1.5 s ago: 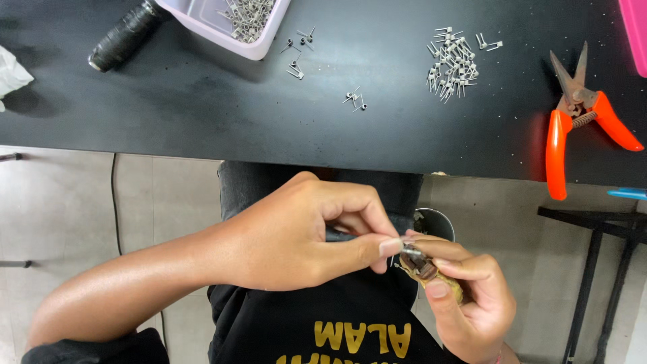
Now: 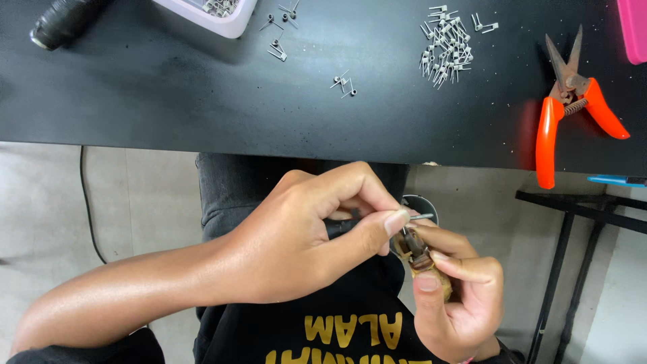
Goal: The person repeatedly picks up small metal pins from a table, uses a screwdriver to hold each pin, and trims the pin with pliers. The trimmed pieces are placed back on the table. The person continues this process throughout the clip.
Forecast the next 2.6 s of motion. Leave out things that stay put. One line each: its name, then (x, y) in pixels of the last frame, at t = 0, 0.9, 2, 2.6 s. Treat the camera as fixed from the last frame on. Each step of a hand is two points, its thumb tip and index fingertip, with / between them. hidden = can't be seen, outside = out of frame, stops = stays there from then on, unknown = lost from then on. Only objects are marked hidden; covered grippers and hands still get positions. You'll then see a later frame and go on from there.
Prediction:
black and red screwdriver: (349, 224) (333, 250) (359, 280) (364, 274)
yellow-handled pliers: (425, 265) (439, 271) (426, 356) (443, 340)
small metal spring pin: (404, 227) hidden (393, 318) hidden
left hand: (402, 218)/(392, 227) (376, 254)/(386, 245) outside/(410, 308) (391, 318)/(397, 313)
right hand: (426, 279)/(442, 268) (444, 293)/(449, 275) (407, 328)/outside (417, 334)/(448, 323)

